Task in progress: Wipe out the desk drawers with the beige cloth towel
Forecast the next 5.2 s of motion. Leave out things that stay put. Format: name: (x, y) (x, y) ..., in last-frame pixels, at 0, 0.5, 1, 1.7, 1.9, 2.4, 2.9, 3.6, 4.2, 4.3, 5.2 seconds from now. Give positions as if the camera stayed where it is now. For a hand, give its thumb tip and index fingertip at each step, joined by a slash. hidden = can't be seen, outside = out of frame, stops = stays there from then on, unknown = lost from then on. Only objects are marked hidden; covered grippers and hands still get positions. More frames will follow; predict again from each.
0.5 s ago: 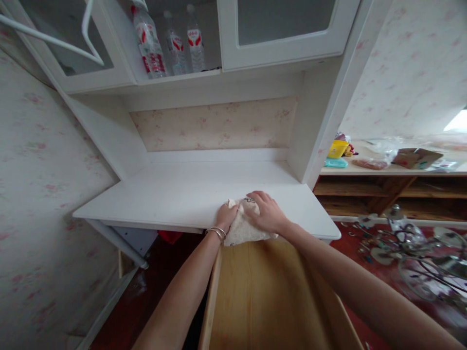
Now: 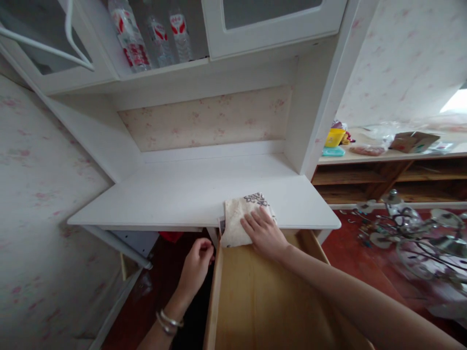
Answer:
beige patterned cloth towel: (242, 218) (246, 246) (248, 247) (283, 248) (286, 270) (285, 306) (244, 281) (246, 249) (283, 254) (284, 263) (256, 297)
left hand: (214, 245)/(212, 245) (248, 335)/(253, 331) (248, 333)/(250, 325) (243, 326)/(250, 333) (243, 325)/(251, 332) (243, 325)/(252, 317) (238, 320)/(247, 310) (238, 316)/(246, 318) (242, 319)/(251, 318) (243, 320)/(251, 317) (240, 322)/(248, 321)
right hand: (252, 238)/(240, 221) (241, 275)/(230, 256) (242, 274)/(233, 250) (292, 270)/(279, 256) (305, 304)/(284, 280) outside/(282, 335) (226, 324)/(221, 314) (230, 273)/(227, 249) (297, 282)/(281, 258) (302, 288)/(288, 276) (251, 341)/(253, 333)

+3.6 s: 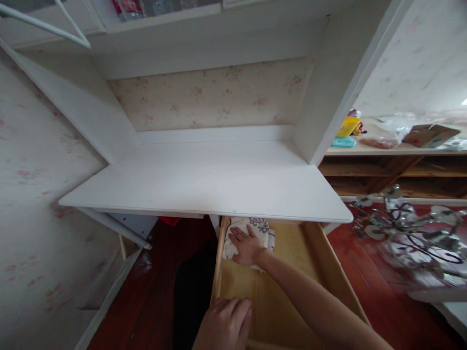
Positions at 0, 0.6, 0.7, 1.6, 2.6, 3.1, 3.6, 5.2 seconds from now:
beige patterned cloth towel: (249, 237) (287, 244) (288, 253) (259, 284) (257, 235) (291, 259) (298, 299) hidden
left hand: (245, 308)/(252, 308) (249, 311)/(257, 309) (249, 311)/(256, 308) (246, 313)/(254, 312) (244, 311)/(252, 314) (245, 316)/(252, 318) (247, 316)/(254, 324) (244, 329)/(252, 319)
right hand: (232, 260)/(228, 236) (301, 272)/(285, 248) (306, 278)/(291, 265) (253, 326)/(254, 318) (257, 261)/(246, 243) (304, 285)/(290, 270) (315, 327)/(292, 311) unknown

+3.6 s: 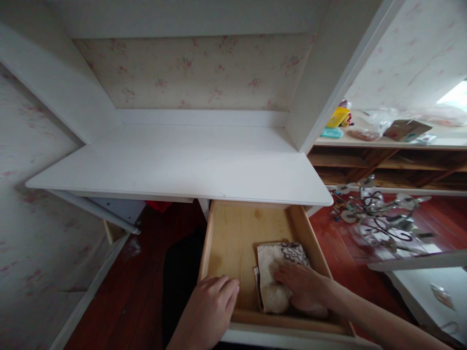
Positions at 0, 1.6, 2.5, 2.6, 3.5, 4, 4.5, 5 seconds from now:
beige patterned cloth towel: (279, 272) hidden (220, 228) (221, 233) (268, 220) (289, 271) (260, 291) (235, 243)
left hand: (232, 288)/(238, 294) (228, 299)/(236, 290) (230, 295)/(233, 298) (231, 295)/(234, 296) (232, 291)/(237, 292) (229, 293)/(236, 295) (223, 291)/(228, 299) (206, 297)/(214, 301)

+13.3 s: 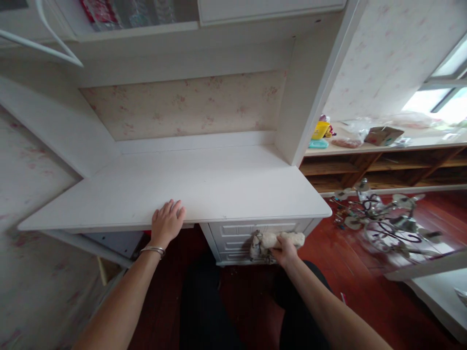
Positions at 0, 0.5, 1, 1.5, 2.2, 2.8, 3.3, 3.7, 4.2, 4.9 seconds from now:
beige patterned cloth towel: (274, 243) (304, 236) (251, 179) (217, 186) (220, 181) (222, 180) (221, 181) (223, 181) stops
left hand: (182, 209)/(180, 201) (182, 209)/(180, 202) (182, 210)/(180, 202) (182, 209)/(180, 201) (208, 182)/(207, 180) (211, 182)/(207, 179) (210, 181)/(204, 178) (209, 179)/(205, 181) (202, 177)/(199, 181) (204, 178)/(202, 190)
right hand: (275, 236)/(277, 230) (311, 232)/(308, 222) (261, 173)/(258, 163) (232, 201)/(231, 197) (243, 190)/(241, 188) (244, 192)/(240, 192) (245, 192)/(241, 193) (246, 192)/(242, 192) (257, 193)/(253, 194) (300, 192)/(298, 190)

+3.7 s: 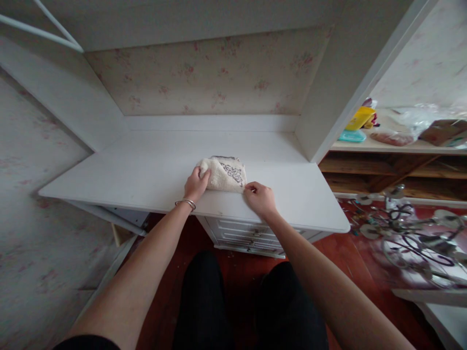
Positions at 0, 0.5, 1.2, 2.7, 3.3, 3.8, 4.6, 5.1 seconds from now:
left hand: (209, 170)/(205, 171) (201, 167)/(198, 171) (203, 168)/(200, 181) (203, 169)/(205, 180) (204, 169)/(206, 180) (200, 167)/(202, 182) (204, 167)/(204, 181) (205, 167)/(205, 180)
right hand: (249, 190)/(244, 189) (260, 193)/(257, 193) (314, 199)/(311, 195) (310, 197)/(312, 194) (309, 197)/(310, 195) (312, 197)/(311, 193) stops

